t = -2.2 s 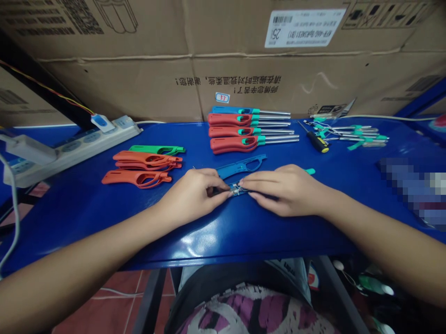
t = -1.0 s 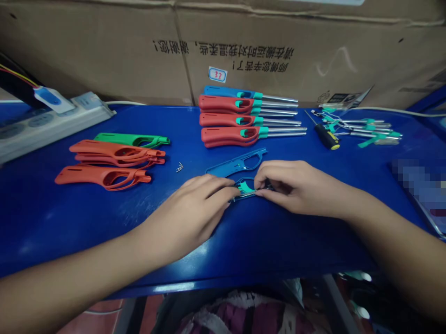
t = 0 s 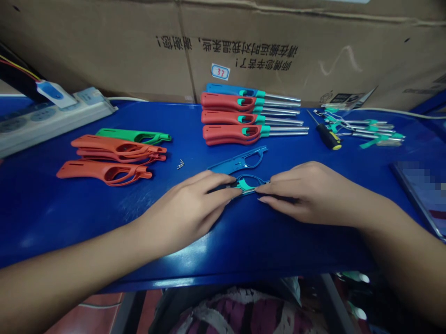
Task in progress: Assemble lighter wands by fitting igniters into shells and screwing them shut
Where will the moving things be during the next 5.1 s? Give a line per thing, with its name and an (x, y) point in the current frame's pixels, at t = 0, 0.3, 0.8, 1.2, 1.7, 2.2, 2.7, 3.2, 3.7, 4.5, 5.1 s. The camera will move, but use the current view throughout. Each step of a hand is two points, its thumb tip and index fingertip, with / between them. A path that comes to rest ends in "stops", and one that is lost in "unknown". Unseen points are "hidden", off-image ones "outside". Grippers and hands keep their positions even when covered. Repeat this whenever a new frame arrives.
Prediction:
right hand: (266, 199)/(255, 197) (265, 200)/(254, 197) (264, 202)/(256, 201) (265, 203)/(255, 200) (263, 204)/(252, 197) (263, 203)/(257, 201) (261, 198)/(255, 201) (262, 202)/(258, 204) (262, 205)/(259, 205) (261, 201)/(260, 207) (261, 202)/(254, 204)

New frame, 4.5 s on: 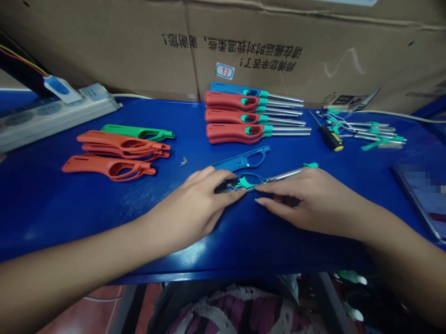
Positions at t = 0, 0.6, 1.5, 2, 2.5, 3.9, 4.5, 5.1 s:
right hand: (262, 199)/(261, 205) (263, 200)/(255, 202) (263, 198)/(251, 196) (267, 196)/(256, 195) (269, 203)/(258, 192) (260, 204)/(251, 197) (266, 194)/(261, 201) (265, 195)/(263, 208)

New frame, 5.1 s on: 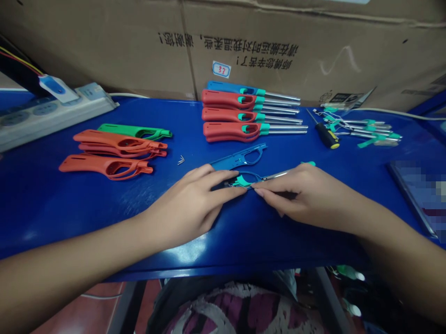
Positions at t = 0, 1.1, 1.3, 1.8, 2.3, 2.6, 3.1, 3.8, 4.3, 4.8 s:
blue lighter body with igniter and metal wand: (247, 182) (246, 182) (247, 182) (247, 182) (247, 182) (246, 182) (251, 183) (251, 185) (257, 183) (258, 183)
left hand: (223, 198)/(246, 191) (221, 199)/(249, 189) (221, 198)/(248, 190) (221, 199)/(248, 190) (222, 199)/(248, 189) (222, 198)/(249, 189) (225, 198)/(249, 190) (222, 193)/(226, 192) (223, 186)/(228, 180) (221, 174)/(230, 155)
right hand: (261, 192)/(259, 206) (260, 187)/(270, 210) (259, 189)/(273, 211) (259, 189)/(269, 211) (260, 189)/(268, 211) (259, 192)/(262, 209) (265, 181)/(256, 184) (261, 193)/(255, 188) (267, 161)/(262, 159) (267, 152)/(260, 148)

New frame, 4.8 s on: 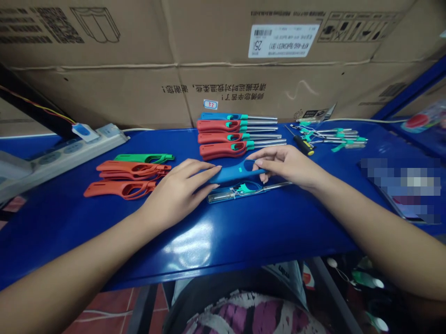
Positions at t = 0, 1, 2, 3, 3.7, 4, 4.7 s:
blue lighter body with igniter and metal wand: (248, 190) (251, 188) (250, 189) (244, 187) (242, 183) (243, 187) (242, 180)
blue shell cover half: (232, 173) (231, 191) (232, 192) (228, 188) (228, 184) (224, 191) (223, 182)
left hand: (216, 185)/(222, 169) (220, 201)/(221, 188) (220, 202)/(220, 190) (223, 196)/(222, 192) (223, 196)/(220, 182) (223, 200)/(220, 186) (223, 191)/(222, 185)
right hand: (251, 164)/(247, 161) (245, 198)/(240, 184) (245, 199)/(240, 185) (243, 191)/(245, 188) (248, 181)/(245, 180) (248, 186)/(239, 181) (252, 179)/(248, 178)

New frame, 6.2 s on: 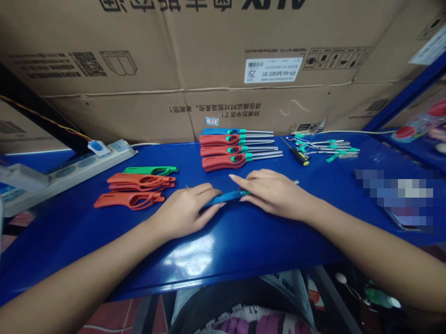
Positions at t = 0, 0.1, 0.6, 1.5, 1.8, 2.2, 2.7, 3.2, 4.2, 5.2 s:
blue lighter body with igniter and metal wand: (233, 195) (233, 194) (233, 195) (251, 193) (251, 194) (250, 192) (252, 199) stops
blue shell cover half: (220, 198) (220, 197) (217, 198) (236, 199) (234, 198) (233, 194) (235, 205) stops
small teal collar: (245, 193) (246, 191) (244, 193) (263, 187) (263, 188) (265, 186) (267, 192) stops
black and yellow screwdriver: (297, 154) (297, 154) (297, 154) (297, 154) (297, 154) (297, 154) (294, 151) (312, 123) (186, 179) (186, 179)
left hand: (220, 204)/(223, 197) (220, 203)/(223, 196) (224, 203)/(218, 211) (224, 211)/(231, 196) (223, 208)/(228, 193) (224, 204)/(226, 191) (221, 204)/(226, 192) (225, 211)/(230, 198) (226, 217)/(231, 203) (226, 217)/(231, 204)
right hand: (244, 198)/(229, 179) (245, 197)/(234, 179) (248, 194)/(243, 191) (267, 191)/(268, 188) (266, 192)/(264, 189) (264, 179)/(266, 172) (294, 157)/(299, 151) (309, 122)/(307, 120) (208, 168)/(210, 168) (210, 168)/(211, 168)

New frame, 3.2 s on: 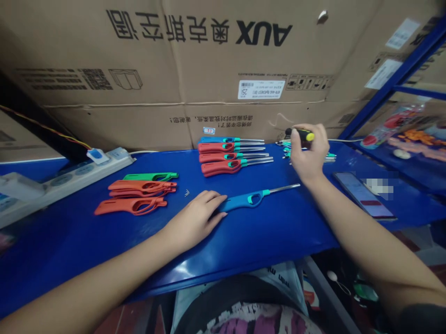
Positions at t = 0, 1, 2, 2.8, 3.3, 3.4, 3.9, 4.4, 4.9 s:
black and yellow screwdriver: (295, 134) (190, 182) (191, 181) (192, 183) (192, 183) (192, 181) (193, 192) (195, 196) (198, 190)
tiny silver screw: hidden (181, 193) (182, 191) (182, 190) (179, 189) (177, 188) (190, 213) stops
left hand: (225, 212)/(230, 200) (226, 217)/(230, 205) (227, 217)/(230, 205) (226, 217)/(231, 204) (227, 217)/(230, 204) (227, 217)/(230, 204) (238, 235)/(243, 216) (248, 276)/(253, 281) (251, 272)/(255, 263)
right hand: (294, 133)/(292, 131) (211, 172)/(211, 172) (212, 172)/(212, 172) (213, 175)/(212, 174) (213, 176)/(213, 175) (214, 174)/(214, 174) (216, 172)/(216, 179) (218, 175)/(219, 184) (222, 168)/(222, 176)

